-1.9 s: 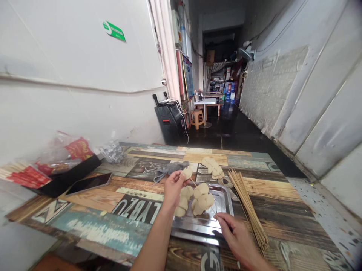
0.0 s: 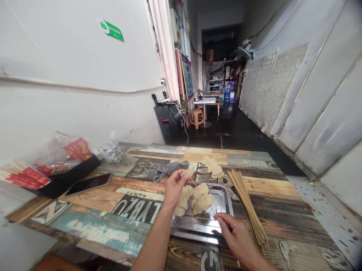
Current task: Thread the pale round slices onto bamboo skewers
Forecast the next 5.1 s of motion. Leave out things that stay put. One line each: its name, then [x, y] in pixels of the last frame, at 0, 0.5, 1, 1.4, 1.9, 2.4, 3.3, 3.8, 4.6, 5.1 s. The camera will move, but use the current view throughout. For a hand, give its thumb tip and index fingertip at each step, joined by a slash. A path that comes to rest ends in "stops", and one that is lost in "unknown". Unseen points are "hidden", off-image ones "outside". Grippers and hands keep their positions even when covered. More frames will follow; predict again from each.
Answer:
pale round slice: [188, 172] [187, 173] [186, 175] [186, 175] [187, 175] [187, 178] [195, 180] [195, 182] [196, 179] [199, 180]
left hand: [189, 175]/[186, 171] [187, 175]/[184, 171] [186, 175]/[185, 173] [185, 175]/[183, 174] [187, 176]/[185, 176] [189, 176]/[188, 177] [197, 180]/[194, 182] [199, 183]/[196, 183] [198, 184]/[199, 179] [197, 179]/[200, 177]

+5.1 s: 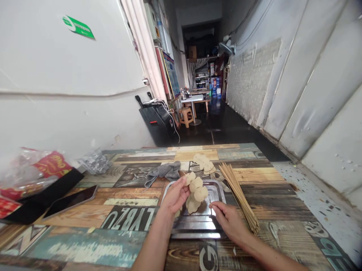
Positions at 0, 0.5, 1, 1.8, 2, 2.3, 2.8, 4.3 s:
bamboo skewer with pale round slices: [200, 191] [203, 184] [203, 190] [198, 192] [200, 191] [197, 194] [204, 187] [204, 188]

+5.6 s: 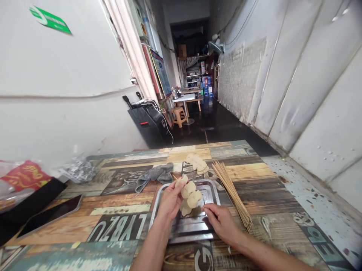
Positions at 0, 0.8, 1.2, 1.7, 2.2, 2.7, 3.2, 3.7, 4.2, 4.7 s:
bamboo skewer with pale round slices: [192, 196] [189, 201] [191, 198] [191, 199] [203, 180] [202, 182] [202, 182] [196, 190] [189, 197] [190, 196]
pale round slice: [183, 181] [185, 195] [186, 191] [179, 189] [194, 168] [193, 170] [192, 171] [184, 178] [178, 189] [179, 188]
pale round slice: hidden hidden hidden hidden [189, 196] [190, 196] [191, 193] [176, 179] [166, 177] [168, 177]
left hand: [185, 181]/[185, 177] [185, 186]/[181, 181] [184, 187]/[180, 178] [179, 179]/[181, 178] [189, 202]/[184, 200] [189, 202]/[186, 199] [191, 190]/[192, 190] [178, 180]/[174, 178] [165, 177]/[163, 178] [166, 177]/[165, 177]
right hand: [205, 209]/[201, 213] [204, 216]/[200, 219] [206, 213]/[200, 216] [206, 213]/[200, 215] [214, 194]/[210, 193] [213, 195]/[209, 196] [213, 196]/[208, 196] [209, 204]/[205, 204] [204, 212]/[200, 214] [205, 212]/[201, 217]

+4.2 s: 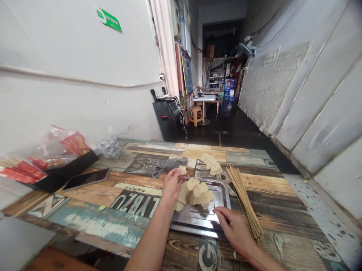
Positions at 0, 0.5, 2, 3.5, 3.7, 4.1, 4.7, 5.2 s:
pale round slice: [182, 170] [185, 170] [187, 170] [188, 171] [190, 172] stops
left hand: [182, 169]/[179, 171] [184, 170]/[181, 170] [187, 170]/[185, 170] [189, 170]/[187, 170] stops

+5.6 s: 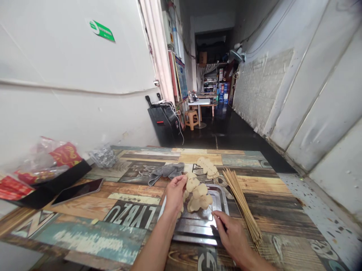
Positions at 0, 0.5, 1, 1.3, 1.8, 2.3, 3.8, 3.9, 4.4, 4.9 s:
bamboo skewer with pale round slices: [201, 195] [199, 197] [199, 198] [201, 194] [202, 193] [206, 188] [209, 169] [209, 169] [210, 168] [202, 173]
pale round slice: [190, 177] [190, 183] [188, 184] [189, 180] [191, 178] [193, 175] hidden hidden hidden [190, 162]
left hand: [188, 177]/[186, 177] [189, 178]/[189, 177] [187, 179]/[187, 178] [190, 180]/[189, 177] [190, 179]/[193, 178] [200, 187]/[199, 183] [194, 197]/[195, 195] [194, 196]/[195, 196] [193, 186]/[193, 184] [194, 179]/[197, 179]
right hand: [217, 218]/[211, 214] [216, 220]/[209, 217] [216, 220]/[209, 218] [216, 216]/[210, 215] [216, 211]/[211, 213] [220, 208]/[215, 209] [243, 189]/[243, 196] [242, 187]/[241, 193] [221, 180]/[221, 184] [212, 190]/[213, 197]

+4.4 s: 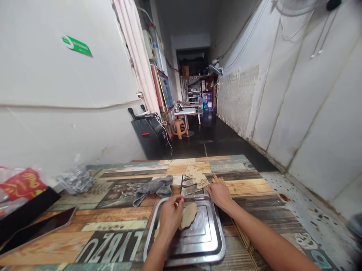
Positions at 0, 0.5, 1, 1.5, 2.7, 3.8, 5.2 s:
bamboo skewer with pale round slices: [199, 178] [190, 184] [181, 191] [181, 190] [180, 195] [176, 201] [179, 202]
pale round slice: hidden [177, 174] [170, 175] [169, 174] [166, 179] [160, 187] [161, 190]
left hand: [182, 199]/[183, 197] [183, 192]/[186, 191] [184, 195]/[184, 192] [183, 196]/[185, 193] [174, 189]/[178, 187] [158, 187]/[163, 185] [163, 189]/[163, 183]
right hand: [210, 188]/[211, 192] [201, 200]/[203, 208] [195, 214]/[196, 221] [194, 216]/[195, 223] [195, 217]/[196, 225] [194, 222]/[195, 230] [199, 212]/[193, 213]

